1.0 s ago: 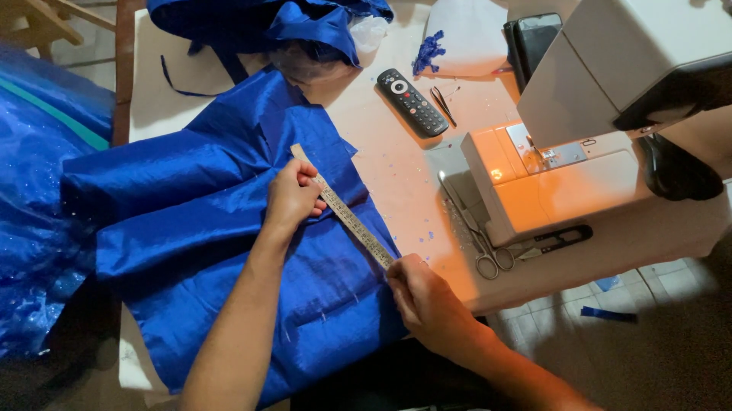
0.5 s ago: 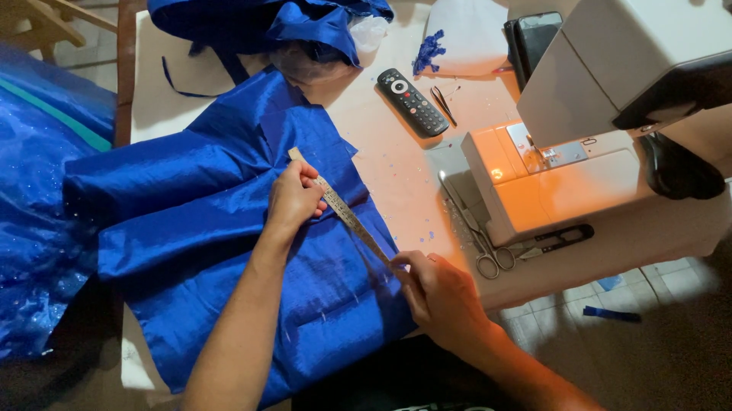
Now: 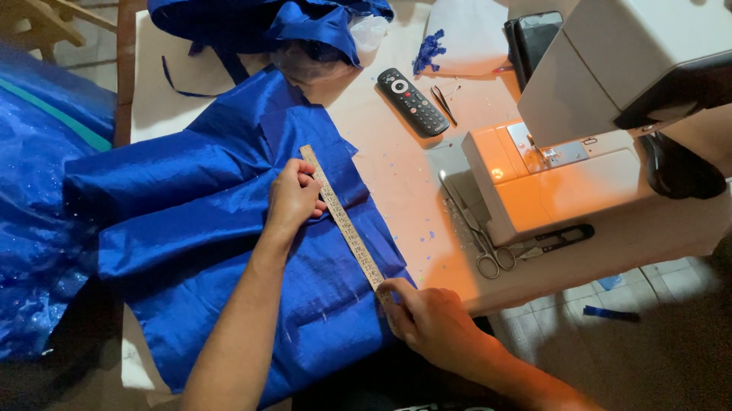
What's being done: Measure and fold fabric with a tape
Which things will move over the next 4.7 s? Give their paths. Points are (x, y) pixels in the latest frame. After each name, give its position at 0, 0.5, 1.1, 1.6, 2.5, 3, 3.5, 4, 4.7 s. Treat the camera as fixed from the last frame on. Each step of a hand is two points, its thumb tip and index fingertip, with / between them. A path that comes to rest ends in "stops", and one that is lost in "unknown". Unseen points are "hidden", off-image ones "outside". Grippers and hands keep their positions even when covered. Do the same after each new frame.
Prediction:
left hand: (317, 180)/(316, 173) (319, 180)/(316, 163) (320, 180)/(315, 160) (319, 181)/(318, 160) (322, 185)/(312, 162) (320, 185)/(316, 172) (351, 218)/(318, 184) (360, 243)/(317, 169) (363, 251)/(315, 161)
right hand: (386, 307)/(383, 295) (385, 307)/(382, 294) (390, 307)/(384, 292) (394, 315)/(388, 295) (395, 312)/(391, 296) (398, 315)/(391, 294) stops

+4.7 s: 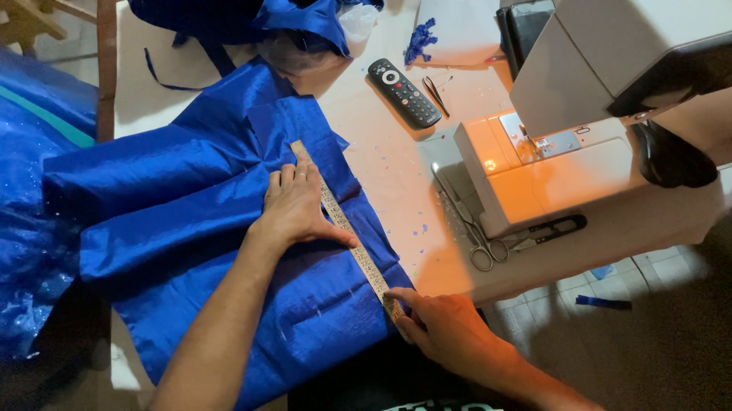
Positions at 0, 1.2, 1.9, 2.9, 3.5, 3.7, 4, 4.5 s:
small tailor's chalk: hidden (325, 161) hidden (322, 183) (334, 191) (330, 197) hidden hidden
right hand: (397, 319)/(388, 292) (329, 157)/(329, 155) (321, 165)/(320, 163) (327, 181)/(329, 182) (337, 190)/(336, 189) (340, 194)/(337, 194) (338, 194)/(338, 196) (344, 200)/(346, 201)

